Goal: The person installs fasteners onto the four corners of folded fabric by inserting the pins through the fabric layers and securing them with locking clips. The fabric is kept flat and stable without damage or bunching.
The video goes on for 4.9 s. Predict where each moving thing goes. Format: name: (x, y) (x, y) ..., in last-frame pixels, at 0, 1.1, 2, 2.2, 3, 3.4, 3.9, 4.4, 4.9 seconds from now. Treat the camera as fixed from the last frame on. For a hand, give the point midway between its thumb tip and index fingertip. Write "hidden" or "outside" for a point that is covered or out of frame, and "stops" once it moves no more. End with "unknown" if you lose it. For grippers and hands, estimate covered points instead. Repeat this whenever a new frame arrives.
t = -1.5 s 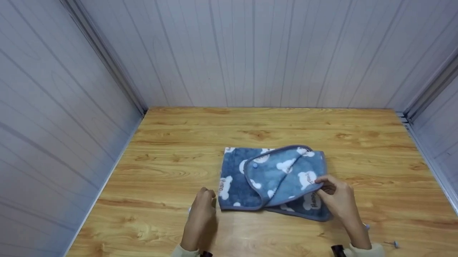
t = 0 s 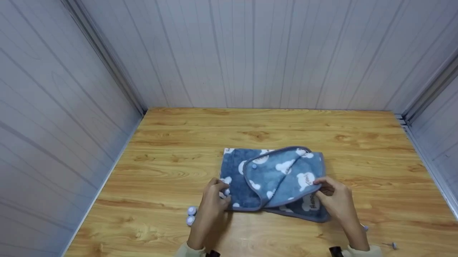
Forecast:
round pale blue locking clip: (227, 192) (266, 183) (284, 181) (286, 180) (296, 183) (298, 184) (301, 185) hidden hidden
left hand: (227, 190) (269, 181) (284, 180) (287, 180) (298, 181) (301, 182) (301, 188) (297, 190) (296, 189)

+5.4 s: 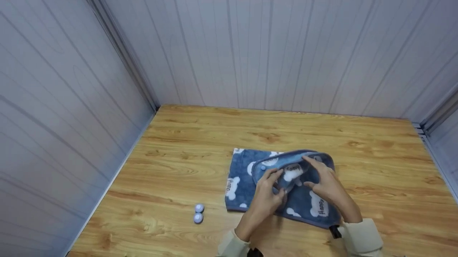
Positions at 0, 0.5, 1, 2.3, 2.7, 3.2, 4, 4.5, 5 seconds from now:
left hand: (281, 177) (261, 171) (264, 173) (307, 207) (313, 210) (324, 219) (329, 235) (326, 236) (323, 233)
right hand: (302, 169) (300, 165) (305, 173) (349, 199) (358, 211) (370, 226) (370, 239) (368, 240) (366, 241)

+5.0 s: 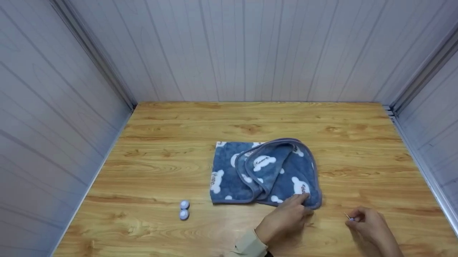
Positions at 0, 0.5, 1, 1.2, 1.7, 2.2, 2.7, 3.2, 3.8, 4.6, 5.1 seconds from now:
metal pin with blue head: (351, 218) (350, 218) (349, 219) (347, 218) (345, 216) (341, 213) (339, 211) (338, 206) (332, 196) (319, 187) (307, 181)
left hand: (306, 216) (306, 201) (301, 194) (299, 192) (303, 194) (303, 195) (300, 187) (299, 182) (299, 177) (297, 174) (295, 175)
right hand: (346, 220) (345, 220) (343, 219) (343, 220) (342, 218) (341, 214) (340, 213) (336, 205) (329, 195) (316, 185) (307, 181)

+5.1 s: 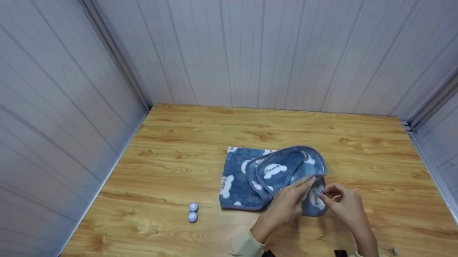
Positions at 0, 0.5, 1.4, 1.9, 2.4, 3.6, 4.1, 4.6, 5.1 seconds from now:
round pale blue locking clip: (194, 207) (194, 207) (194, 207) (194, 207) (194, 207) hidden (195, 206) (197, 201) (203, 195)
left hand: (307, 186) (309, 187) (309, 197) (289, 198) (251, 196) (202, 197) (194, 203) (196, 200) (204, 192)

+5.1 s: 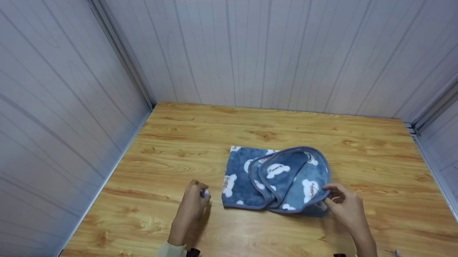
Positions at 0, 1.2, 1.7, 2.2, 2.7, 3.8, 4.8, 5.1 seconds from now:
round pale blue locking clip: (205, 193) (245, 189) (261, 187) (276, 185) (282, 185) (301, 187) (304, 190) (304, 190)
left hand: (207, 190) (247, 189) (262, 187) (277, 185) (283, 184) (302, 188) stops

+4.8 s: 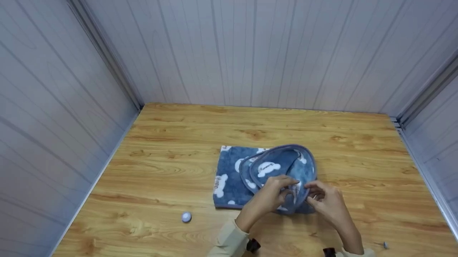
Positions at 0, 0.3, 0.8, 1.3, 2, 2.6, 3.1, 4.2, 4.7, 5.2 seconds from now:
left hand: (294, 185) (295, 185) (297, 189) (291, 194) (275, 177) (251, 169) (248, 169) (272, 176) (289, 190) (298, 198)
right hand: (303, 191) (302, 190) (302, 189) (299, 191) (295, 169) (275, 168) (272, 177) (299, 181) (323, 193) (338, 202)

